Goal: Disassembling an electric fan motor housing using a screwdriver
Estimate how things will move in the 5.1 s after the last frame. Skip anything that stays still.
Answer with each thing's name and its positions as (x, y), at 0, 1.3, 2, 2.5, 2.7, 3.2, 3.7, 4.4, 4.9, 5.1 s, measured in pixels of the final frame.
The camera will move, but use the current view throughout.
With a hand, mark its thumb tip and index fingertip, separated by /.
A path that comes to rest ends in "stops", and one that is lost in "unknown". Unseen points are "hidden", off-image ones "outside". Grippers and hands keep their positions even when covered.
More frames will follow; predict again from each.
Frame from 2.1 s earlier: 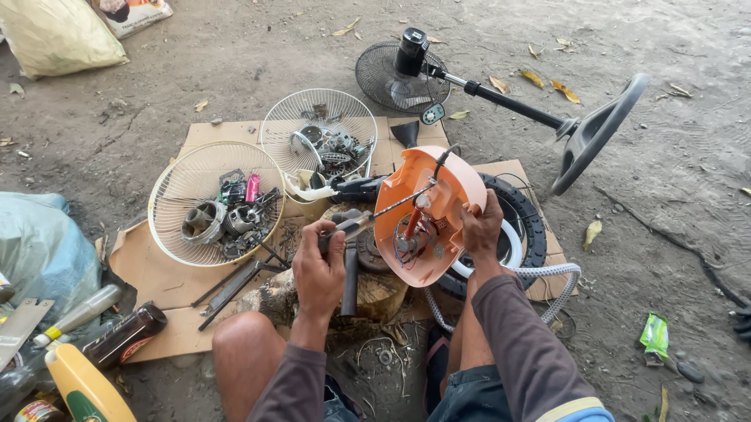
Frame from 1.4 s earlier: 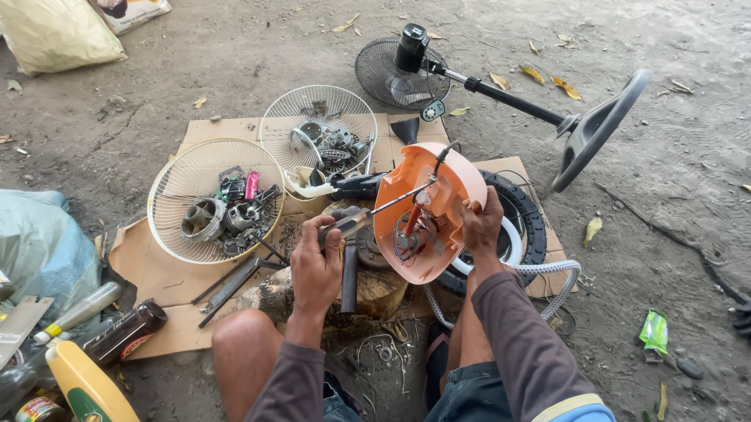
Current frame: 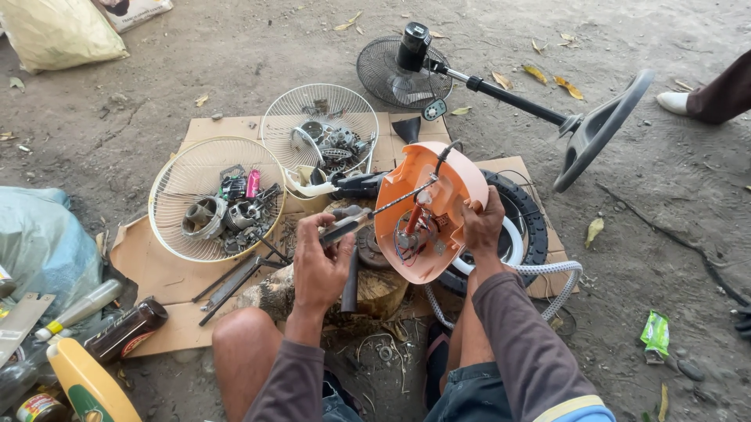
left hand: (348, 232)/(333, 218) (337, 226)/(335, 227) (340, 229)/(333, 224) (346, 235)/(339, 223) (348, 239)/(338, 223) (350, 240)/(339, 225) (347, 241)/(335, 223) (342, 239)/(328, 225) (349, 236)/(335, 227) (352, 244)/(338, 232)

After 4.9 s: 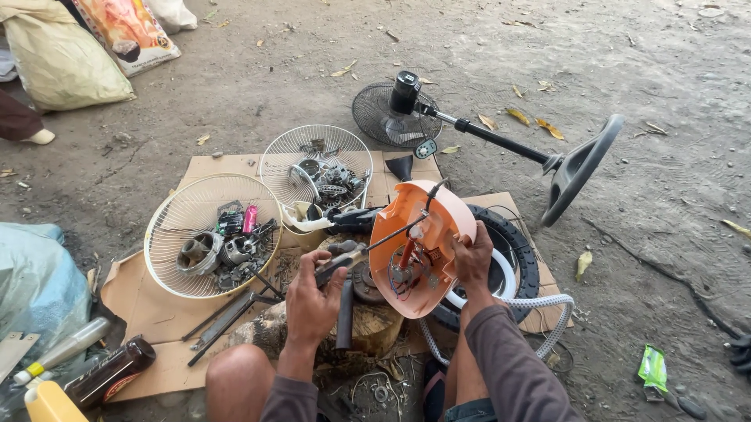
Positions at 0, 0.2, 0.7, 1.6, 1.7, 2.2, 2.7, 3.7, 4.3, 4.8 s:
long screwdriver with dark handle: (366, 249) (369, 249) (367, 249) (365, 226) (363, 227) (349, 242) (347, 235) (340, 264) hidden hidden
left hand: (344, 265)/(331, 256) (348, 273)/(335, 262) (333, 259)/(331, 261) (371, 233)/(376, 210) (380, 226)/(390, 214) (396, 221)/(400, 216) (401, 214)/(408, 206) (406, 213)/(398, 218) (410, 218)/(401, 216) (406, 213)/(398, 223)
right hand: (452, 236)/(458, 236) (451, 236)/(459, 236) (449, 233)/(458, 236) (452, 240)/(457, 226) (443, 232)/(457, 226) (437, 229)/(451, 228) (436, 231)/(448, 229) (434, 235)/(441, 231) stops

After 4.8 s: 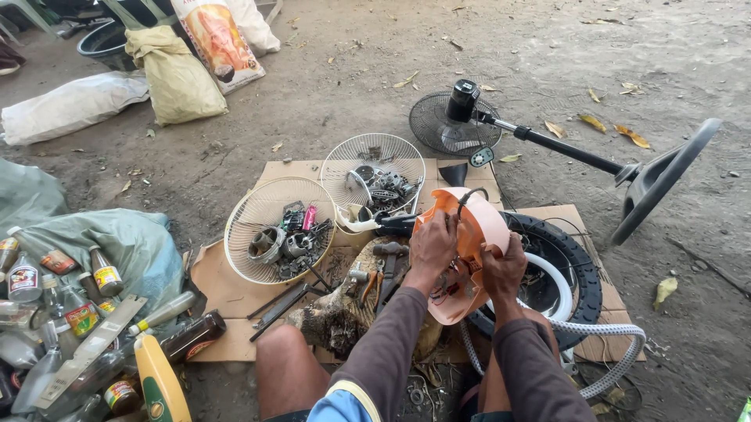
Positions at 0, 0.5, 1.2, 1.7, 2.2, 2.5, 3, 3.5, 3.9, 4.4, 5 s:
long screwdriver with dark handle: hidden hidden hidden hidden hidden (396, 265) (404, 260) (407, 263) (408, 261) (403, 250) (400, 246)
left hand: (457, 218)/(449, 229) (454, 221)/(447, 232) (376, 167)/(353, 164) (370, 216)/(386, 223) (419, 298)/(414, 301) (417, 286)/(398, 271) (403, 289)/(406, 257) (403, 279)/(408, 251) (405, 277)/(410, 250) (392, 262)/(409, 250) (392, 257)/(405, 243)
right hand: (481, 241)/(494, 241) (480, 242)/(494, 242) (484, 241)/(496, 241) (481, 237)/(493, 239) (486, 239)/(497, 234) (500, 240)/(502, 230) (494, 234)/(501, 228) (496, 238)/(498, 232) stops

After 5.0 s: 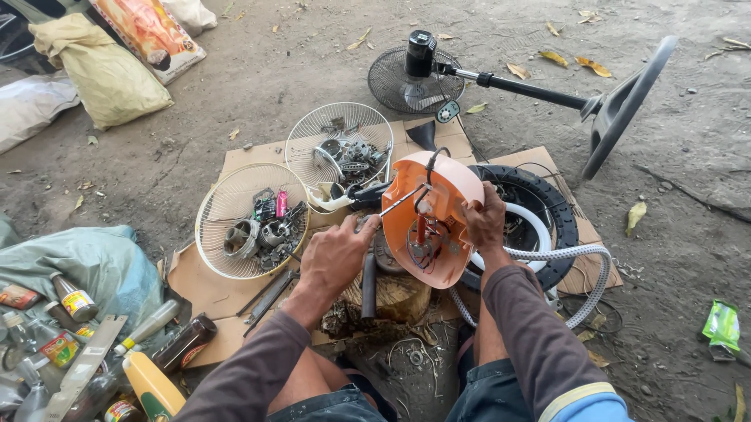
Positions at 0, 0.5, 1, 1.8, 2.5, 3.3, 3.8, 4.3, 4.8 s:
orange plastic housing: (431, 218) (434, 216) (435, 218) (442, 212) (441, 207) (433, 212) stops
long screwdriver with dark handle: (368, 222) (378, 221) (383, 214) (372, 211) (381, 222) (377, 218) (374, 221) (375, 217) (373, 226)
left hand: (362, 233)/(374, 218) (371, 241)/(371, 219) (373, 239)/(376, 218) (369, 231)/(372, 206) (378, 249)/(380, 228) (377, 237)/(368, 222) (362, 246)/(355, 229) (364, 245)/(355, 227) (368, 251)/(359, 235)
right hand: (461, 201)/(466, 192) (470, 196)/(474, 161) (462, 201)/(476, 157) (460, 170)/(480, 144) (447, 182)/(473, 156) (441, 185)/(467, 157) (444, 185)/(474, 158) (437, 182)/(474, 151) (439, 186)/(470, 161)

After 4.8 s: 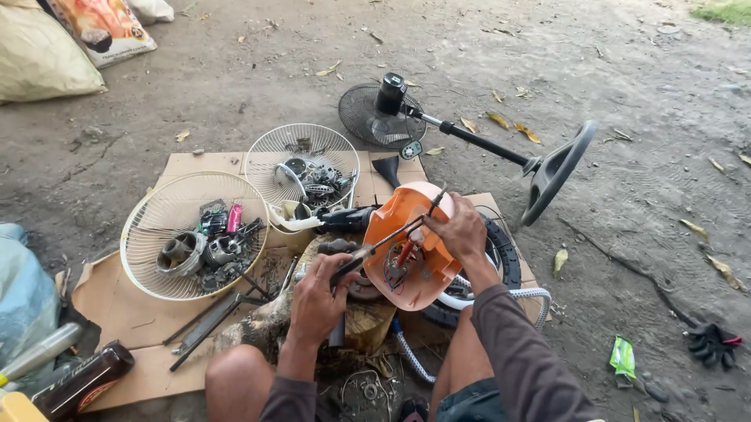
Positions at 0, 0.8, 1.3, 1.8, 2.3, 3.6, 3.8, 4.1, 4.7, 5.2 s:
left hand: (361, 275)/(353, 258) (348, 263)/(340, 260) (345, 274)/(334, 257) (341, 278)/(346, 263) (349, 269)/(334, 259) (345, 275)/(334, 258) (349, 269)/(332, 262) (346, 269)/(329, 253) (344, 264)/(330, 277) (340, 264)/(323, 272)

